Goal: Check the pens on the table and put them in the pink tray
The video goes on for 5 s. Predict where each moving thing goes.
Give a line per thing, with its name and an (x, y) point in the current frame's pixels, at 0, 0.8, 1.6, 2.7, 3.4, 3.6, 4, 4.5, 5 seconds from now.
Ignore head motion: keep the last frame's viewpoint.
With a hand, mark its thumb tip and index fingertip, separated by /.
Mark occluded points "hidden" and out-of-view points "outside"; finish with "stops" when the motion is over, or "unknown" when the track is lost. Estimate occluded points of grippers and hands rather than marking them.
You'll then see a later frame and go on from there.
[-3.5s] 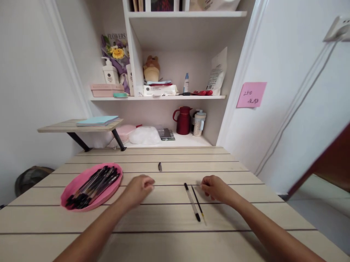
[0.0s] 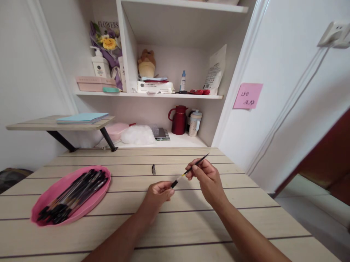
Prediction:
left hand: (175, 191)/(176, 185) (173, 189)/(175, 182) (167, 183)/(172, 178) (169, 183)/(173, 180) (167, 182)/(170, 178) (167, 182)/(170, 179) (165, 181)/(169, 180) stops
right hand: (195, 165)/(192, 166) (192, 165)/(188, 165) (204, 188)/(202, 189) (173, 173)/(168, 166) (168, 173)/(167, 170) (166, 173)/(170, 173) (166, 174)/(165, 171) (164, 171)/(166, 172) (164, 169)/(165, 171)

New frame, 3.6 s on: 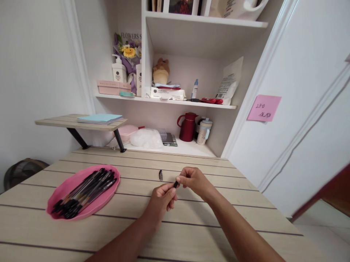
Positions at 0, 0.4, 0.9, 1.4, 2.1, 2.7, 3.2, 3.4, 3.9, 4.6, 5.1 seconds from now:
clear pen with black grip: (171, 196) (169, 196) (169, 197) (168, 197) (153, 180) (157, 181) (155, 180) (155, 181) (143, 170) hidden hidden
dark pen cap: (161, 175) (161, 175) (161, 175) (161, 175) (158, 168) (161, 164) (160, 164) (160, 166) (152, 163) hidden hidden
left hand: (176, 189)/(179, 186) (175, 188)/(178, 188) (173, 187)/(177, 187) (173, 187)/(177, 189) (157, 176)/(159, 174) (161, 179)/(163, 176) (161, 179)/(162, 175) (161, 179)/(161, 177) (147, 174)/(146, 170) (104, 191)/(96, 174) (101, 196)/(94, 175)
right hand: (177, 180)/(180, 180) (177, 182)/(175, 177) (175, 178)/(177, 179) (175, 176)/(175, 178) (160, 171)/(162, 171) (160, 165)/(162, 163) (158, 166)/(159, 164) (158, 167)/(159, 166) (165, 168)/(163, 175) (162, 196)/(167, 206) (162, 198)/(168, 207)

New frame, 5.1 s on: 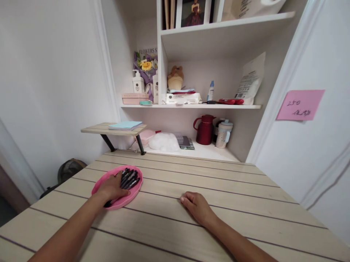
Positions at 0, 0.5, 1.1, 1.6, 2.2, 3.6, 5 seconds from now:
left hand: (129, 191)/(122, 173) (129, 192)/(127, 175) (129, 190)/(129, 179) (161, 158)/(156, 143) (158, 155)/(153, 136) (120, 178)/(118, 181) (189, 183)/(186, 188)
right hand: (182, 199)/(188, 208) (181, 209)/(183, 214) (181, 216)/(171, 199) (212, 169)/(219, 150) (226, 164)/(236, 141) (199, 227)/(197, 231) (184, 171)/(189, 178)

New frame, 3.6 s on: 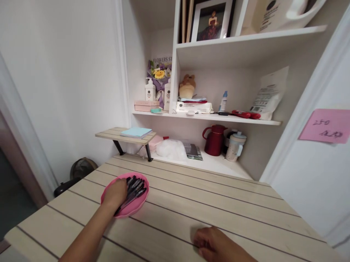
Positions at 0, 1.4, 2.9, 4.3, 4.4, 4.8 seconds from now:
ink refill with black grip sleeve: hidden hidden hidden (210, 185) (218, 184) (203, 205)
left hand: (128, 186)/(126, 188) (197, 201)/(193, 205) (193, 198)/(196, 204) (194, 202)/(193, 207) (193, 201)/(191, 206) (192, 203)/(191, 202)
right hand: (207, 253)/(204, 256) (193, 186)/(197, 194) (200, 185)/(194, 190) (214, 179)/(212, 183) (220, 179)/(217, 183) (198, 197)/(205, 206)

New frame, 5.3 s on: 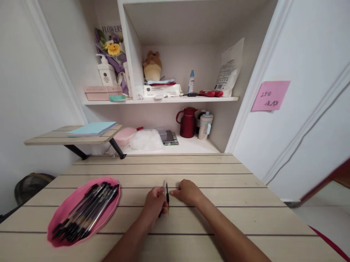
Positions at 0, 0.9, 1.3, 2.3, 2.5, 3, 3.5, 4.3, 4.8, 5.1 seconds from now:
clear pen with black end: (162, 199) (158, 193) (156, 191) (158, 197) stops
clear pen with black end: hidden hidden hidden hidden hidden hidden (151, 204) (163, 209) stops
dark pen cap: hidden hidden hidden hidden hidden hidden (161, 181) (174, 181) (176, 178) (179, 178)
left hand: (167, 196)/(166, 191) (162, 190)/(161, 184) (159, 189)/(156, 184) (159, 196)/(158, 187) (151, 190)/(151, 183) (104, 196)/(103, 198) (158, 187)/(155, 185) (170, 195)/(172, 198) (168, 192)/(172, 199) (167, 193)/(172, 195)
right hand: (173, 192)/(180, 194) (170, 188)/(170, 187) (169, 187)/(168, 187) (175, 189)/(170, 187) (179, 187)/(173, 188) (175, 188)/(173, 192) (165, 178)/(162, 181) (166, 181)/(170, 187) (170, 179)/(167, 182) (170, 177)/(172, 182)

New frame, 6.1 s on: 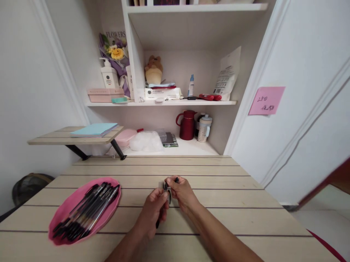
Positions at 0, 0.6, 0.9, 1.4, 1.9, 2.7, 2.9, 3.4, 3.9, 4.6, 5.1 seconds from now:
clear pen with black end: (162, 205) (166, 208) (166, 209) (162, 211) (166, 208) (174, 210) (175, 207) (185, 211) stops
thin black ink refill: hidden (176, 179) (185, 177) (188, 206) stops
dark pen cap: (177, 180) (187, 173) (199, 167) (181, 186) (178, 182) (187, 195) (190, 199) (190, 205) stops
clear pen with black grip: hidden hidden hidden hidden hidden hidden hidden hidden hidden (164, 208) (171, 227)
left hand: (168, 192)/(169, 198) (170, 194)/(174, 198) (172, 199)/(176, 204) (169, 198)/(170, 200) (173, 194)/(172, 196) (180, 206)/(176, 199) (179, 204)/(175, 197) (159, 192)/(158, 186) unknown
right hand: (168, 178)/(168, 182) (178, 169)/(178, 173) (193, 161)/(194, 167) (175, 191)/(181, 192) (169, 185)/(173, 189) (183, 196)/(188, 194) (186, 196)/(190, 199) (193, 189)/(194, 194) (192, 187)/(194, 192) (177, 169)/(173, 171) (202, 158)/(203, 162)

